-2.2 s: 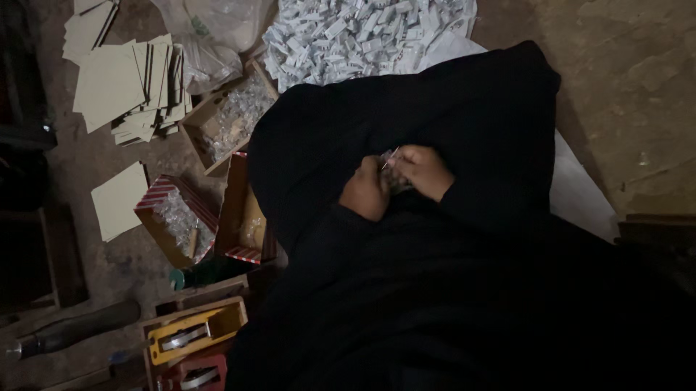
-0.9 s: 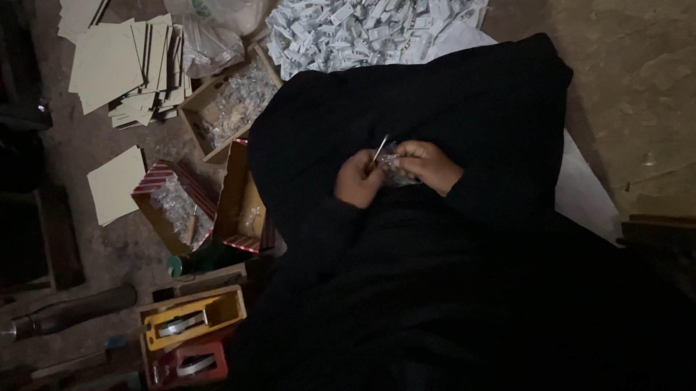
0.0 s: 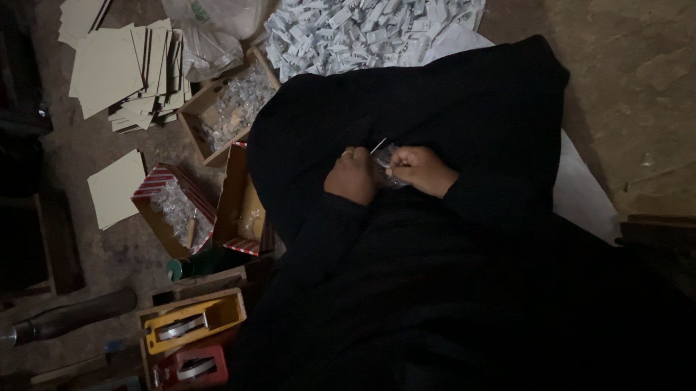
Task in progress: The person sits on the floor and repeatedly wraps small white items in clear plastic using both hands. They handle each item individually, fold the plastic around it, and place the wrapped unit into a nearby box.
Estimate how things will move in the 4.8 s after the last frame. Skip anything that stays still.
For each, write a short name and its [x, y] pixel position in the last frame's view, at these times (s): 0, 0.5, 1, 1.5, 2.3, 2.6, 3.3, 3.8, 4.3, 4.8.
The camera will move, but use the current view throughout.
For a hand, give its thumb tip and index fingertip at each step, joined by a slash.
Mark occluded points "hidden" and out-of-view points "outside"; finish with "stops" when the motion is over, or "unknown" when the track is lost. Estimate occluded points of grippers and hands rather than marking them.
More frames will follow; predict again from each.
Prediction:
thin metal tool: [377, 147] [381, 152] hidden hidden [373, 147] [368, 144] [375, 150] [392, 158] [385, 157] [386, 156]
small clear plastic piece: hidden hidden hidden hidden [384, 158] [383, 152] [382, 157] [386, 162] [398, 145] [388, 153]
left hand: [373, 168]/[362, 157] [376, 173]/[374, 161] [256, 161]/[247, 156] [277, 153]/[267, 146] [371, 163]/[376, 162] [365, 164]/[374, 162] [377, 165]/[380, 163] [383, 168]/[382, 160] [371, 172]/[376, 164] [375, 172]/[374, 167]
right hand: [389, 172]/[392, 174] [392, 165]/[389, 168] [406, 144]/[407, 120] [409, 141]/[407, 121] [390, 158]/[389, 158] [393, 153]/[389, 143] [390, 158]/[387, 160] [390, 167]/[388, 169] [400, 142]/[394, 148] [393, 150]/[389, 151]

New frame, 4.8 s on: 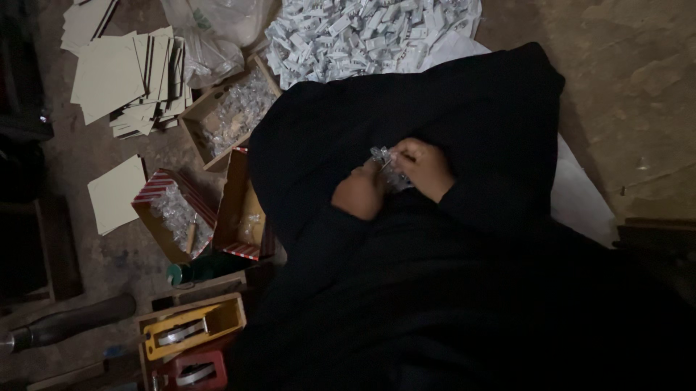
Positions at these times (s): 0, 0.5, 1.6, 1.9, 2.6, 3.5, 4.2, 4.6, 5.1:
thin metal tool: [388, 161] [389, 160] [368, 165] [369, 162] [370, 159] hidden [350, 147] [385, 149] [386, 151]
small clear plastic piece: [389, 157] [392, 156] [387, 179] [385, 167] [381, 177] hidden hidden hidden hidden
left hand: [377, 176]/[376, 171] [385, 169]/[381, 168] [365, 182]/[372, 171] [370, 180]/[378, 177] [364, 174]/[362, 166] [275, 165]/[270, 163] [341, 164]/[340, 159] [381, 164]/[378, 163] [389, 171]/[392, 167]
right hand: [395, 154]/[391, 156] [394, 159]/[388, 159] [404, 186]/[403, 185] [399, 176]/[399, 175] [395, 184]/[400, 186] [413, 174]/[415, 146] [423, 155]/[424, 133] [420, 159]/[420, 133] [403, 172]/[399, 173]

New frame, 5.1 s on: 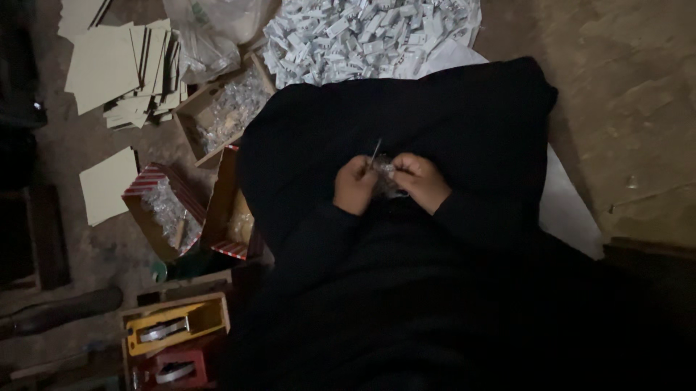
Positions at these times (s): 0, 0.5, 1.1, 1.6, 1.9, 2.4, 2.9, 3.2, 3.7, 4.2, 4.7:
thin metal tool: [375, 151] [366, 152] [372, 164] [388, 171] [379, 164] [385, 169] hidden hidden hidden [380, 178] [375, 160]
small clear plastic piece: [385, 167] [383, 169] [380, 168] [384, 174] [386, 170] [394, 158] [386, 162] [382, 164] [386, 167] [376, 188] [378, 176]
left hand: [377, 172]/[380, 168] [373, 177]/[377, 168] [375, 178]/[377, 177] [380, 184]/[377, 179] [375, 178]/[373, 168] [374, 185]/[377, 175] [373, 181]/[376, 178] [382, 175]/[380, 171] [379, 177]/[372, 173] [376, 188]/[369, 184] [370, 186]/[373, 181]
right hand: [390, 173]/[387, 174] [389, 169]/[388, 174] [388, 173]/[385, 173] [389, 181]/[384, 182] [392, 172]/[388, 175] [399, 153]/[392, 158] [393, 162]/[386, 160] [388, 167]/[384, 167] [390, 169]/[391, 172] [380, 197]/[377, 191] [383, 178]/[381, 184]

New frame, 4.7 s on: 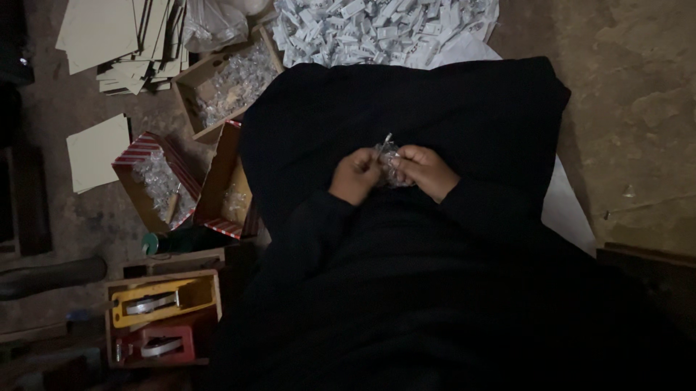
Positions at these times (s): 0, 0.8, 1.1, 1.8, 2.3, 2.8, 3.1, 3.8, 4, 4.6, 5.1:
thin metal tool: [386, 142] [375, 144] [377, 146] [328, 135] [293, 128] [384, 133] [379, 128] [381, 135] [379, 132] [384, 135] [391, 140]
left hand: [378, 168]/[382, 164] [369, 162]/[366, 157] [378, 166]/[379, 156] [207, 172]/[199, 169] [292, 144]/[288, 139] [378, 148]/[374, 146] [382, 147]/[386, 149] [385, 151]/[386, 154] [382, 151]/[386, 151] [385, 156]/[387, 157] [391, 160]/[394, 154]
right hand: [393, 162]/[390, 167] [396, 172]/[395, 170] [397, 161]/[395, 163] [397, 166]/[396, 166] [410, 149]/[407, 147] [412, 149]/[409, 145] [397, 154]/[395, 156] [398, 152]/[394, 150] [401, 149]/[399, 152] [401, 149]/[397, 154] [401, 156]/[398, 159]

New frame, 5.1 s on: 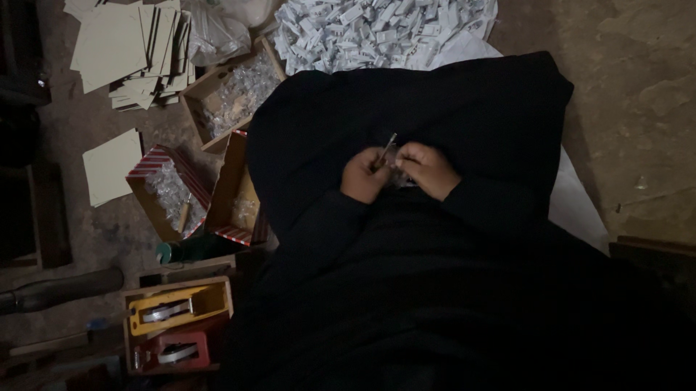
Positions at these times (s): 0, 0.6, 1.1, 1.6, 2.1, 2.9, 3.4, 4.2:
small clear plastic piece: [393, 161] [396, 161] [406, 146] [395, 152] [398, 153] [392, 164] [394, 167] [388, 166]
right hand: [399, 162]/[396, 166] [398, 169]/[397, 170] [413, 142]/[405, 145] [404, 154]/[396, 150] [399, 152]/[398, 161] [394, 173]/[393, 172] stops

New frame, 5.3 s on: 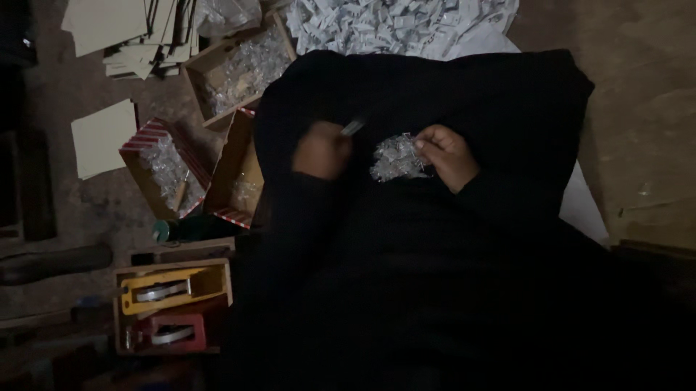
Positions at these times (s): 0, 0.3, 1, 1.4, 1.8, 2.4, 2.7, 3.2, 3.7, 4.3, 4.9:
thin metal tool: [351, 128] [363, 129] [391, 131] [401, 136] [395, 144] [406, 145] [404, 140] [406, 140] [405, 138] stops
small clear plastic piece: hidden hidden [405, 147] [405, 150] [405, 153] [407, 151] [408, 146] [414, 130] [402, 135] [406, 139] [403, 152]
left hand: [343, 144]/[342, 139] [383, 156]/[380, 146] [398, 155]/[394, 153] [397, 159]/[399, 158] [394, 162]/[397, 162] [401, 159]/[397, 153] [398, 157]/[392, 146] [395, 154]/[398, 138] [392, 146]/[390, 144] [398, 149]/[393, 142] [395, 152]/[398, 150]
right hand: [418, 142]/[414, 142] [419, 141]/[415, 142] [413, 149]/[411, 154] [413, 153]/[408, 157] [414, 154]/[410, 159] [409, 154]/[404, 153] [409, 151]/[406, 151] [421, 126]/[417, 130] [414, 138]/[411, 141] [411, 141]/[406, 145] [403, 165]/[405, 164]

